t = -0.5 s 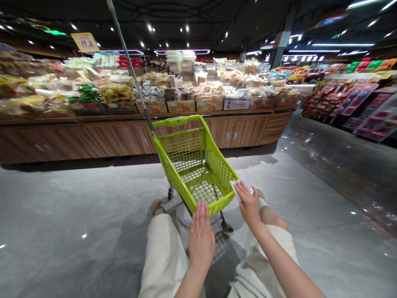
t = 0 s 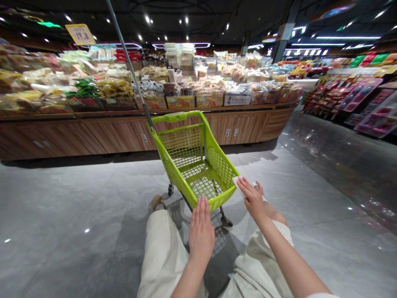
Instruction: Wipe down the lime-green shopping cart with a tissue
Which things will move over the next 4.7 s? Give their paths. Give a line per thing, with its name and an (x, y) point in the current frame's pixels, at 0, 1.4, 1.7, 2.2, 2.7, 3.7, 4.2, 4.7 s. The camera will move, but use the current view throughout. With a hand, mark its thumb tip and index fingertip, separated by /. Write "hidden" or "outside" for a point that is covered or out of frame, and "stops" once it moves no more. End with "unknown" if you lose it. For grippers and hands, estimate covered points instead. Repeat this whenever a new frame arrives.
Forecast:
white tissue: (237, 182) (214, 200) (225, 190) (230, 187) (235, 183) (232, 187) (214, 201) (211, 201)
left hand: (208, 222)/(207, 200) (207, 226)/(206, 203) (209, 226)/(208, 202) (208, 226)/(208, 203) (209, 227)/(208, 203) (208, 229)/(208, 205) stops
right hand: (246, 200)/(234, 181) (232, 213)/(215, 196) (235, 207)/(222, 188) (239, 203)/(226, 186) (244, 201)/(232, 182) (244, 203)/(231, 187) (233, 214)/(216, 199) (225, 220)/(210, 205)

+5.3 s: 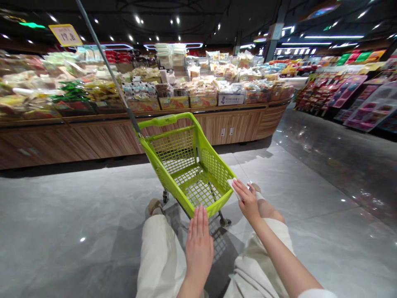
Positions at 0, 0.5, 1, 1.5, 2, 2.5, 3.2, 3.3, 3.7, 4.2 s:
white tissue: (233, 185) (230, 187) (216, 199) (205, 203) (230, 185) (232, 183) (232, 183) (219, 193) (229, 185) (217, 196)
right hand: (243, 200)/(232, 183) (239, 201)/(227, 187) (231, 206)/(215, 197) (220, 218)/(207, 201) (240, 202)/(228, 183) (243, 199)/(230, 182) (241, 200)/(230, 182) (229, 210)/(218, 192) (241, 200)/(227, 184) (236, 208)/(218, 193)

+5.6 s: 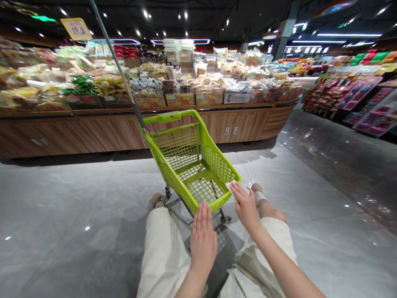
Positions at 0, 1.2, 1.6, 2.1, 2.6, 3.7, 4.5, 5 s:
lime-green shopping cart: (192, 162) (193, 163) (193, 163) (192, 167) (193, 169) (233, 156) (228, 154) (229, 156)
white tissue: (231, 186) (214, 197) (236, 183) (229, 197) (212, 216) (203, 190) (211, 186) (215, 189)
left hand: (209, 228)/(209, 206) (210, 228)/(209, 206) (211, 228)/(212, 207) (193, 233)/(192, 216) (171, 226)/(164, 209) (201, 191)/(200, 176) (213, 211)/(210, 191) (215, 213)/(211, 193)
right hand: (240, 205)/(226, 186) (229, 214)/(215, 196) (250, 196)/(234, 183) (241, 210)/(228, 197) (221, 226)/(208, 214) (210, 201)/(197, 195) (226, 198)/(210, 188) (231, 200)/(215, 188)

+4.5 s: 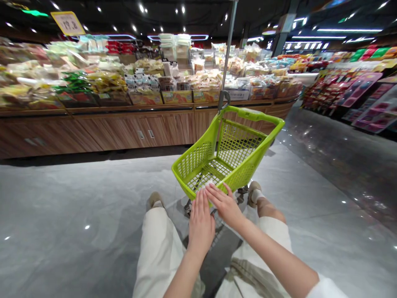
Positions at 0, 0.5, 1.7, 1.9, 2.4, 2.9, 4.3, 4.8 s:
white tissue: (208, 186) (211, 190) (235, 175) (222, 183) (218, 188) (216, 192) (228, 180) (222, 185)
left hand: (210, 213)/(207, 193) (211, 215)/(207, 195) (213, 218)/(211, 197) (214, 218)/(211, 197) (214, 219)/(212, 197) stops
right hand: (223, 199)/(207, 188) (228, 200)/(211, 189) (246, 186)/(230, 174) (237, 195)/(220, 184) (236, 199)/(218, 188) (233, 201)/(217, 192) (240, 193)/(225, 182) (237, 197)/(221, 186)

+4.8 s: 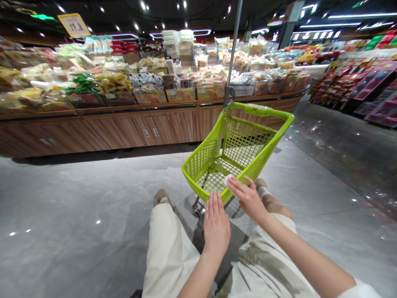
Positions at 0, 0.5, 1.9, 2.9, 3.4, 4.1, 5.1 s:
white tissue: (228, 180) (231, 180) (247, 166) (233, 180) (226, 182) (236, 178) (243, 173)
right hand: (243, 191)/(227, 181) (245, 194)/(229, 180) (255, 182)/(241, 168) (245, 197)/(231, 183) (240, 195)/(226, 183) (251, 186)/(235, 177) (255, 185)/(239, 172)

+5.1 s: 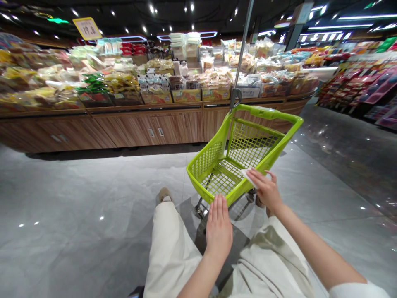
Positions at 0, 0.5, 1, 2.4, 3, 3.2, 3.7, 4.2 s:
white tissue: (247, 175) (248, 173) (251, 171) (250, 172) (250, 172) (252, 175) (234, 185) (254, 171)
right hand: (259, 188)/(244, 174) (257, 188)/(243, 173) (261, 186)/(247, 170) (260, 186)/(246, 171) (261, 184)/(249, 169) (260, 184)/(248, 172) (251, 199)/(233, 186) (265, 184)/(251, 168)

